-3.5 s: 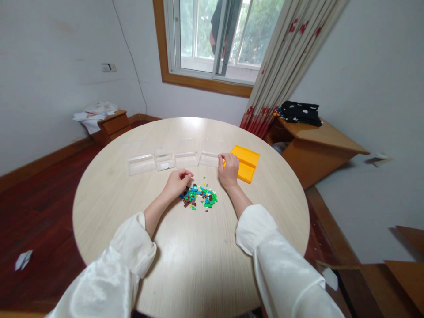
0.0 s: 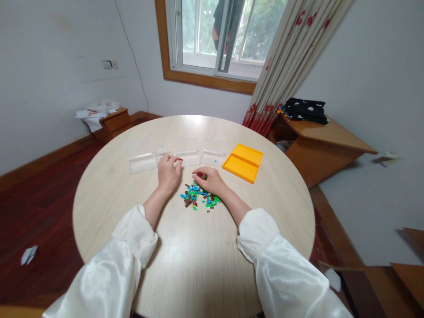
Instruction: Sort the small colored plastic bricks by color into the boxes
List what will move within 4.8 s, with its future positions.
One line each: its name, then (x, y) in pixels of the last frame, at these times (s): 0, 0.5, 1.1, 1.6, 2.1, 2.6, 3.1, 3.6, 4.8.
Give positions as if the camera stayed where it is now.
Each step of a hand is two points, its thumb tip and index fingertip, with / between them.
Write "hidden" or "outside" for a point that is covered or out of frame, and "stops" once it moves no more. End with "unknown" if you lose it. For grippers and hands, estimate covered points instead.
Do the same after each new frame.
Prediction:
small white brick: hidden hidden hidden (190, 180) (194, 175) (194, 174) (195, 171) (195, 172) (177, 162)
left hand: (180, 161)/(182, 161) (177, 161)/(179, 161) (179, 162)/(180, 160) (187, 167)/(189, 169) (192, 174)/(194, 176) (191, 175)/(194, 175) (194, 175)/(195, 176) (192, 171)/(192, 173) (177, 162)/(178, 161)
right hand: (194, 177)/(191, 175) (192, 183)/(186, 185) (192, 184)/(186, 184) (193, 181)/(190, 182) (196, 179)/(192, 180) (196, 178)/(191, 177) (197, 173)/(194, 170) (198, 172)/(194, 166) (197, 174)/(192, 171)

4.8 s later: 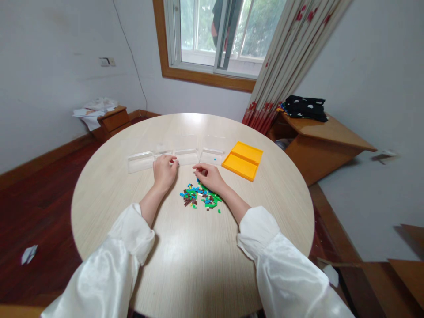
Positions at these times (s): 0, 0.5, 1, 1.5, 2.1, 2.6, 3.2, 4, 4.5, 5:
tiny dark brown brick: hidden hidden hidden hidden hidden hidden hidden hidden (197, 176) (190, 168)
left hand: (176, 160)/(177, 160) (178, 164)/(178, 160) (183, 171)/(179, 162) (184, 174)/(180, 164) (183, 169)/(183, 163) (181, 171)/(186, 173) (169, 165)/(175, 166) (176, 168)/(181, 171) (194, 176)/(196, 174) (187, 168)/(189, 168)
right hand: (196, 173)/(191, 170) (208, 166)/(203, 161) (206, 166)/(206, 160) (207, 167)/(207, 161) (207, 177)/(197, 177) (207, 177)/(197, 176) (200, 180)/(192, 180) (192, 186)/(191, 187) (198, 176)/(197, 178) (197, 176)/(196, 179)

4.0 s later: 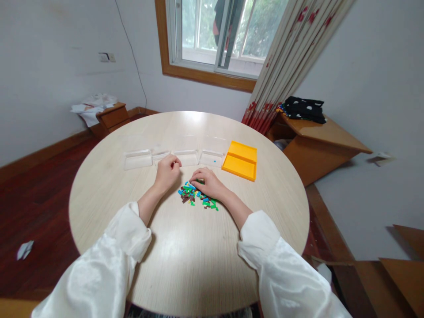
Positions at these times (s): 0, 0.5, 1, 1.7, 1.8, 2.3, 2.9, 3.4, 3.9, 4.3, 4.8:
tiny dark brown brick: hidden (195, 173) (189, 165) (184, 164) stops
flat light blue brick: hidden hidden hidden hidden hidden hidden (193, 176) (190, 176) (190, 173) (198, 161) (209, 162)
left hand: (175, 165)/(180, 168) (192, 174)/(194, 172) (186, 165)/(188, 165) (177, 160)/(178, 154) stops
right hand: (191, 183)/(189, 184) (197, 174)/(195, 176) (196, 174)/(194, 176) (195, 177)/(193, 180) (194, 178)/(191, 180) (192, 183)/(186, 181) (196, 180)/(188, 179) (194, 182)/(187, 182) (195, 179)/(187, 178) (201, 169)/(194, 166) (215, 163)/(209, 157)

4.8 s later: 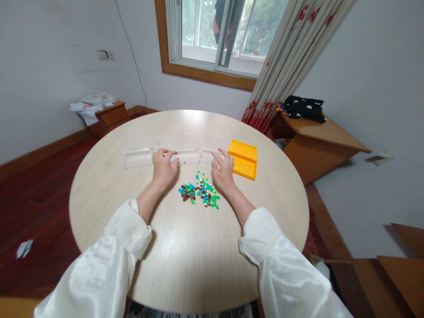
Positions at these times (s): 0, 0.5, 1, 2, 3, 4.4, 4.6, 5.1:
flat light blue brick: (210, 161) (220, 162) stops
left hand: (177, 158)/(178, 155) (176, 159)/(178, 155) (181, 160)/(183, 160) (185, 164)/(188, 165) (161, 147)/(163, 155) (176, 164)/(178, 165) (185, 166)/(185, 166) (188, 167)/(187, 164)
right hand: (215, 162)/(209, 156) (206, 173)/(197, 177) (205, 174)/(195, 175) (208, 171)/(196, 166) (204, 172)/(202, 175) (204, 169)/(202, 171) (204, 168)/(202, 169) (203, 169)/(200, 167)

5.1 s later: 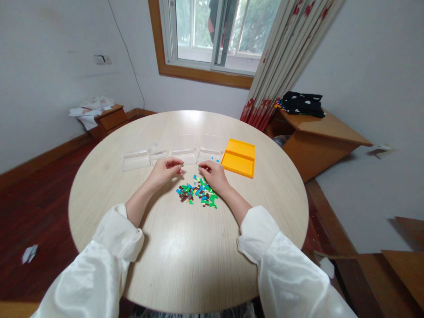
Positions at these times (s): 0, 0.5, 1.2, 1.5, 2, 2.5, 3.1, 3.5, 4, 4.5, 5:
small green brick: hidden hidden (193, 172) (192, 173) (190, 174) (184, 166) (134, 146) hidden hidden hidden hidden
left hand: (184, 167)/(184, 165) (185, 172)/(184, 169) (188, 176)/(191, 172) (190, 176)/(193, 173) (192, 177)/(190, 176) (187, 168)/(183, 167) (133, 146)/(133, 148) (132, 151)/(127, 153) (131, 152)/(127, 156) (124, 144)/(127, 154) (126, 149)/(126, 156)
right hand: (200, 169)/(197, 167) (197, 170)/(194, 169) (194, 172)/(190, 170) (194, 173)/(190, 171) (192, 175)/(191, 173) (192, 175)/(192, 172) (194, 173)/(193, 172) stops

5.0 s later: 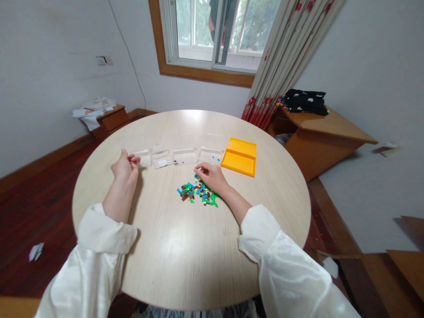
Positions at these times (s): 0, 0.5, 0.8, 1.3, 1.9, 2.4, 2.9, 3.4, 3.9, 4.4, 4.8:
small light blue brick: hidden hidden hidden hidden (189, 170) (188, 173) (210, 156) stops
small yellow brick: hidden hidden hidden hidden hidden hidden hidden hidden hidden (186, 177) (163, 152)
left hand: (127, 148)/(127, 155) (127, 153)/(124, 155) (130, 148)/(128, 151) (164, 152)/(157, 159) (188, 173)/(189, 175) (189, 176)/(188, 176) (185, 170)/(180, 173) (184, 181)/(185, 180) (186, 186)/(187, 185) (187, 179)/(184, 179) (164, 155)/(162, 155)
right hand: (196, 171)/(194, 171) (196, 172)/(193, 170) (194, 176)/(193, 175) (196, 173)/(194, 173) (189, 174)/(189, 174) (187, 175)/(188, 175) (211, 158)/(208, 157) (221, 155)/(217, 151) (218, 158)/(214, 154) stops

